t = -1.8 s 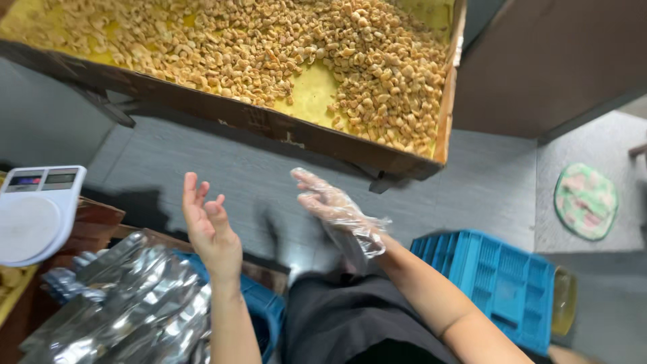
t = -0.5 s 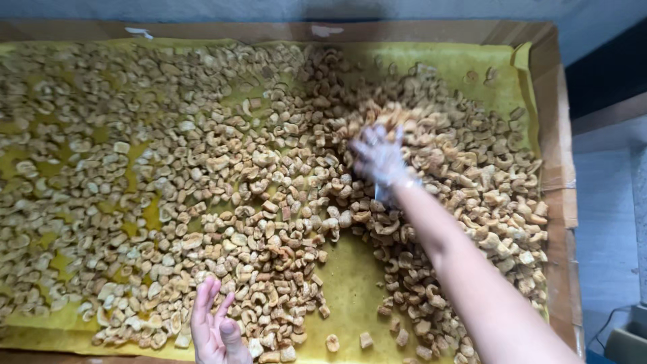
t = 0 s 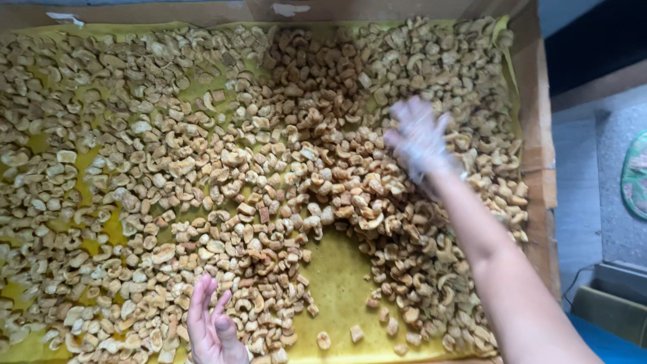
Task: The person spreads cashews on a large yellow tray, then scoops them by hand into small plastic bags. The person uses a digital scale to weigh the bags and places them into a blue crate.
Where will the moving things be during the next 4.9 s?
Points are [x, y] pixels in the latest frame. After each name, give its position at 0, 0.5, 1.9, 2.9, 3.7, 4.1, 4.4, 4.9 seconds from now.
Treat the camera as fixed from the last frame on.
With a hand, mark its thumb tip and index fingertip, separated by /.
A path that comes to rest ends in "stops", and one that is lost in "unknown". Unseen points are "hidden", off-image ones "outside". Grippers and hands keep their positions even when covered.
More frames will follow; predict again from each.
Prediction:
loose batch of cashews: [258, 187] [261, 199] [174, 253] [121, 176] [141, 179] [179, 165] [152, 170] [161, 178]
left hand: [224, 319]/[197, 286] outside/[170, 359] outside outside outside outside outside outside
right hand: [386, 133]/[399, 101] [340, 306]/[331, 279] outside/[97, 339] [60, 247]/[54, 210] [134, 132]/[154, 103] [77, 141]/[85, 101] [112, 161]/[116, 125] [145, 194]/[150, 165]

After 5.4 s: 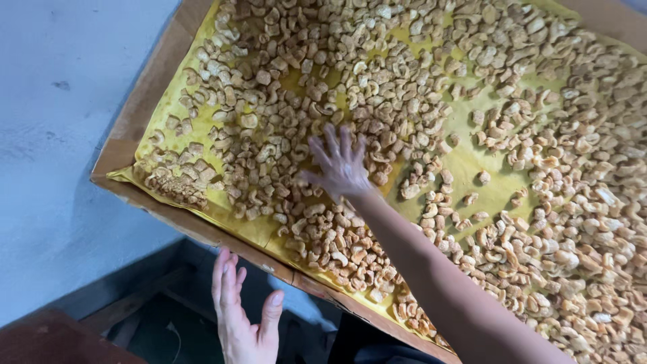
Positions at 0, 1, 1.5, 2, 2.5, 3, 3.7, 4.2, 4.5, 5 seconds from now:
loose batch of cashews: [445, 142] [454, 172] [472, 166] [473, 167] [466, 166] [479, 182] [488, 192] [487, 181] [485, 179] [487, 208]
left hand: [279, 292]/[225, 259] [441, 263]/[440, 233] [466, 233]/[464, 204] [477, 220]/[470, 190] [456, 236]/[452, 206] [492, 268]/[494, 236] [512, 276]/[520, 246] [516, 288]/[523, 254] [515, 294]/[524, 259] [433, 287]/[425, 257]
right hand: [307, 176]/[319, 139] [540, 256]/[579, 259] [597, 201]/[633, 202] [487, 157]/[505, 135] [447, 185]/[459, 163] [468, 288]/[495, 269] [582, 264]/[605, 259] [551, 313]/[574, 306] [530, 299]/[545, 285] [476, 244]/[493, 214]

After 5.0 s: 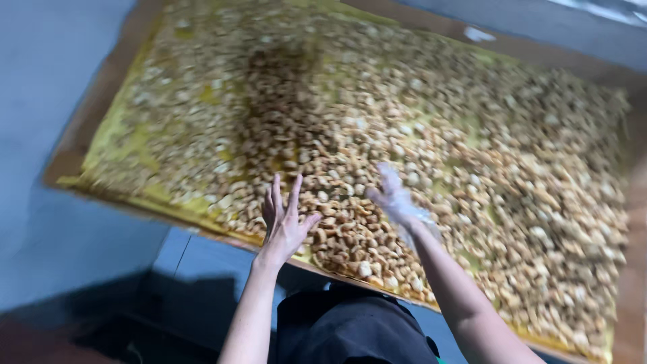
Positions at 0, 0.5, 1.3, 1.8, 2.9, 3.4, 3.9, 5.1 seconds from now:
left hand: [301, 199]/[291, 179] [168, 290]/[155, 279] outside outside outside outside outside outside
right hand: [368, 191]/[378, 167] [126, 342]/[106, 327] outside outside outside outside outside outside

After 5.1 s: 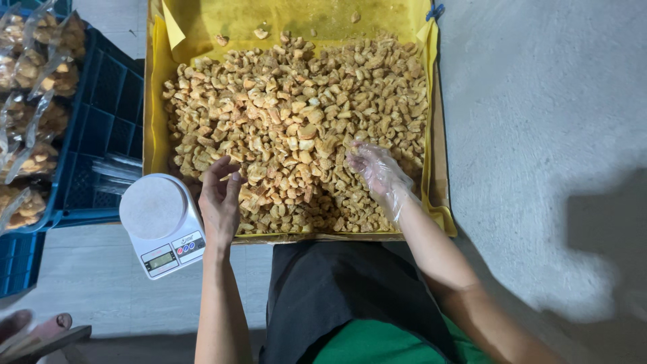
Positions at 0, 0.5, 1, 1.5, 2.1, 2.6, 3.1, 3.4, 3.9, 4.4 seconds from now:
small tan cashew piece: [355, 149] [362, 151] [378, 152] [407, 199] [408, 349] outside [417, 361] [413, 350] [398, 288] hidden
left hand: [236, 174]/[227, 158] [245, 169]/[238, 153] [234, 156]/[235, 162] [278, 107]/[282, 128] [415, 355]/[405, 349] [435, 329]/[420, 321] [410, 324]/[391, 317] outside/[305, 358] [245, 286]/[247, 286] [288, 125]/[275, 99]
right hand: [360, 148]/[356, 145] [381, 143]/[365, 143] [392, 144]/[377, 146] [420, 202]/[411, 194] outside/[419, 348] outside outside outside/[423, 354] [406, 292]/[410, 283] [404, 168]/[404, 145]

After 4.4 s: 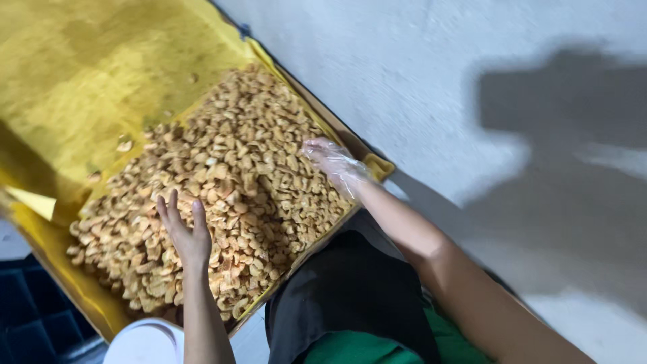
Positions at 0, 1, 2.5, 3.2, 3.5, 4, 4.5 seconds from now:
small handful of cashews: hidden hidden hidden [230, 149] [251, 153] hidden hidden
left hand: [196, 202]/[169, 190] [209, 231]/[190, 229] [187, 256]/[184, 251] [184, 258]/[179, 254] [195, 247]/[189, 241] [199, 265]/[192, 259] [160, 291]/[190, 285]
right hand: [315, 158]/[302, 142] [274, 205]/[257, 184] [210, 142]/[206, 148] [226, 136]/[222, 144] [249, 131]/[238, 149] [267, 168]/[256, 152] [272, 196]/[261, 169]

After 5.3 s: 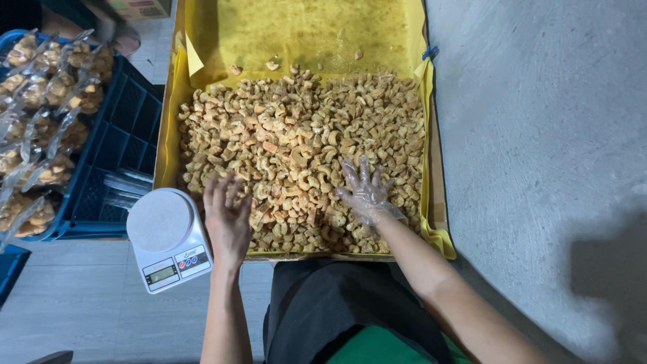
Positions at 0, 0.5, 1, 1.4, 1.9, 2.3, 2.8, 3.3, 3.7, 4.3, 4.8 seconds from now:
small clear plastic bag: hidden hidden hidden hidden hidden hidden hidden [164, 202] [158, 211] [117, 175] [268, 171]
left hand: [240, 190]/[224, 178] [271, 187]/[260, 177] [265, 201]/[266, 197] [283, 220]/[280, 210] [258, 204]/[242, 183] [116, 218]/[118, 221] [121, 214]/[120, 215] [151, 199]/[158, 202] [154, 209]/[159, 211] [136, 195]/[139, 197] [285, 196]/[278, 198]
right hand: [335, 189]/[345, 163] [347, 211]/[353, 183] [350, 214]/[355, 188] [349, 215]/[354, 190] [349, 216]/[354, 189] [359, 212]/[362, 186] [362, 193]/[373, 174] [298, 208]/[302, 195] [308, 206]/[311, 196] [302, 184]/[303, 173] [291, 200]/[284, 194]

